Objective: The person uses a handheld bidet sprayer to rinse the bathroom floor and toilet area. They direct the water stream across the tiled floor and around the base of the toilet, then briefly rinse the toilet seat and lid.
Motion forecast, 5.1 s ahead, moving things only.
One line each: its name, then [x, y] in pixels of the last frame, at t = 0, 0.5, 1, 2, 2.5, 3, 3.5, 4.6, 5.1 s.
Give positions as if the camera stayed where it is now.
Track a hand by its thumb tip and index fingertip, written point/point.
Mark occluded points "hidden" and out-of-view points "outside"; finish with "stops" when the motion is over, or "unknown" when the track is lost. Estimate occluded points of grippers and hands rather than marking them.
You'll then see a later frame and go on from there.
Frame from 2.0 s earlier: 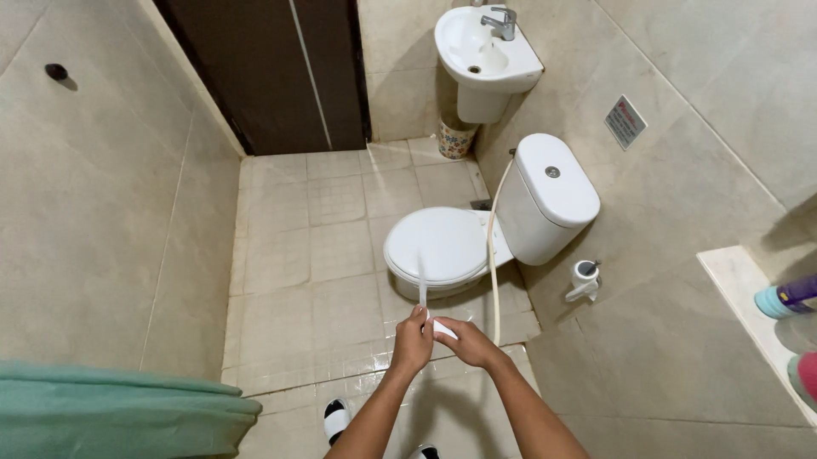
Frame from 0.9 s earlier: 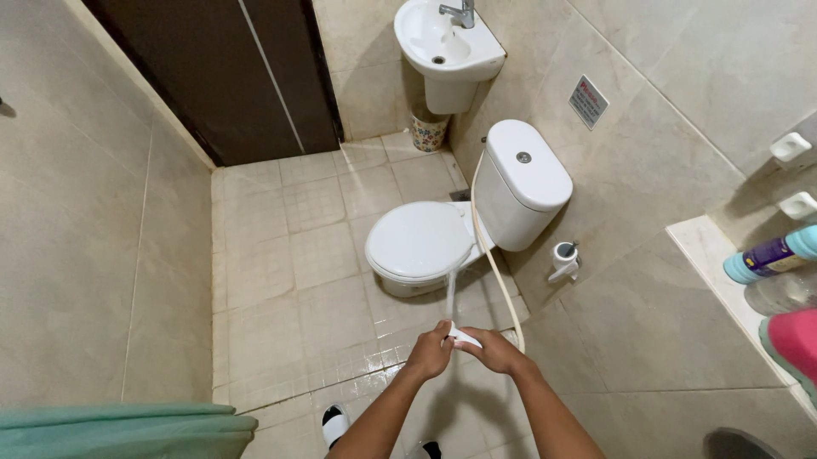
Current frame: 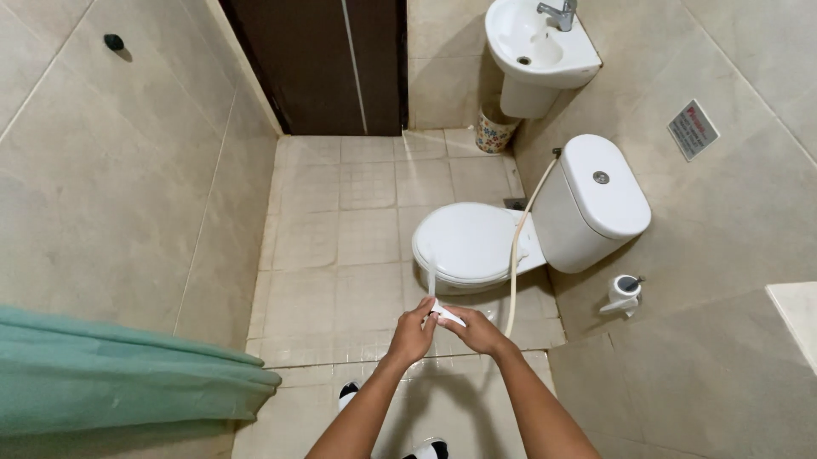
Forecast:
white handheld bidet sprayer with hose: [447, 315] [450, 312] [501, 305] [536, 248] [528, 212] [532, 220] [565, 251] [595, 315] [589, 320]
left hand: [435, 314]/[433, 298] [440, 311]/[439, 294] [492, 307]/[491, 285] [528, 248]/[527, 226] [518, 213]/[519, 191] [523, 220]/[525, 198] [557, 248]/[554, 231] [593, 313]/[582, 294] [587, 317]/[574, 298]
right hand: [439, 321]/[436, 307] [443, 319]/[439, 305] [495, 310]/[492, 296] [529, 251]/[531, 241] [521, 216]/[525, 203] [526, 223]/[528, 212] [557, 256]/[556, 244] [590, 320]/[582, 312] [581, 325]/[573, 319]

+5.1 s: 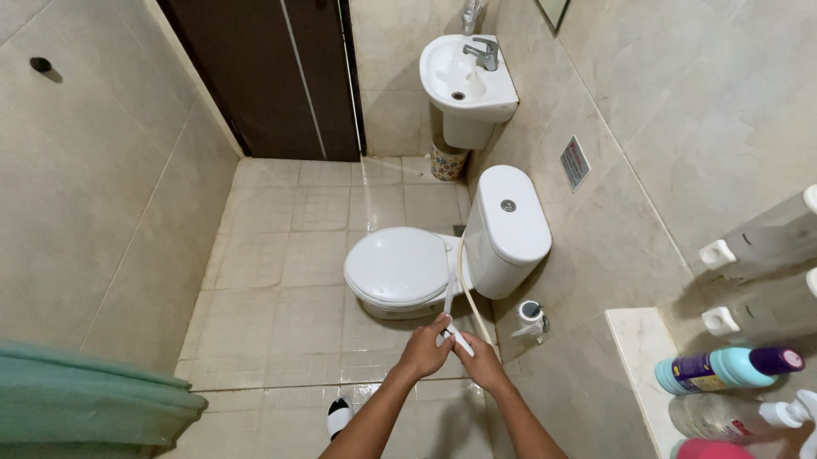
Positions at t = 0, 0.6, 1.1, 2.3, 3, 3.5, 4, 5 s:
white handheld bidet sprayer with hose: [460, 339] [449, 336] [451, 338] [461, 329] [457, 327] [434, 286] [436, 239] [447, 161]
left hand: [452, 336]/[448, 317] [440, 333]/[437, 312] [431, 337]/[440, 316] [451, 327]/[452, 312] [441, 327]/[451, 310] [419, 290]/[430, 274] [415, 234]/[428, 216] [429, 162]/[443, 142]
right hand: [452, 343]/[450, 338] [441, 338]/[440, 333] [439, 340]/[444, 342] [452, 331]/[453, 329] [444, 329]/[449, 321] [423, 295]/[427, 282] [420, 238]/[427, 226] [434, 162]/[440, 152]

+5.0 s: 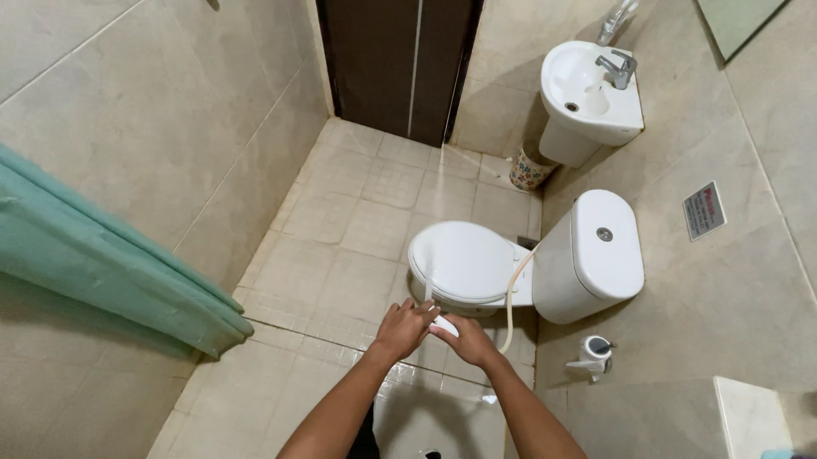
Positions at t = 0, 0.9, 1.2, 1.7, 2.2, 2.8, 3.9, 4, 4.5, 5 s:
white handheld bidet sprayer with hose: [444, 325] outside outside outside outside outside outside outside outside outside
left hand: [429, 330]/[437, 310] outside/[514, 447] outside outside outside outside outside outside outside outside
right hand: [433, 330]/[436, 319] outside outside outside outside outside outside outside outside outside

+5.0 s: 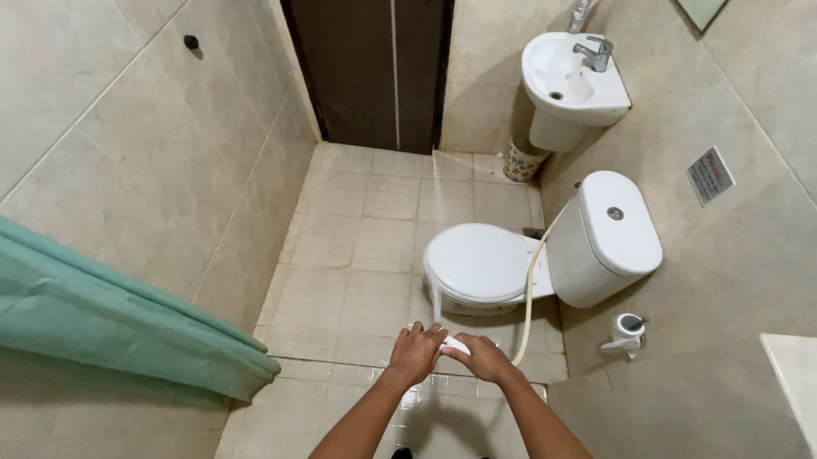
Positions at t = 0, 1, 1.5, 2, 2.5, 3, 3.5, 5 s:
white handheld bidet sprayer with hose: [456, 344] [570, 374] [583, 385] [533, 375] [484, 358] [453, 356] [458, 354] [603, 372]
left hand: [437, 351]/[442, 338] [550, 378]/[558, 359] [565, 389]/[570, 370] [517, 380]/[519, 362] [466, 365]/[471, 350] [437, 364]/[441, 349] [440, 359]/[446, 342] [576, 369]/[591, 349]
right hand: [443, 350]/[450, 348] [558, 377]/[559, 373] [572, 387]/[573, 384] [521, 378]/[522, 374] [473, 363]/[477, 359] [441, 363]/[449, 358] [444, 361]/[451, 355] [591, 373]/[596, 367]

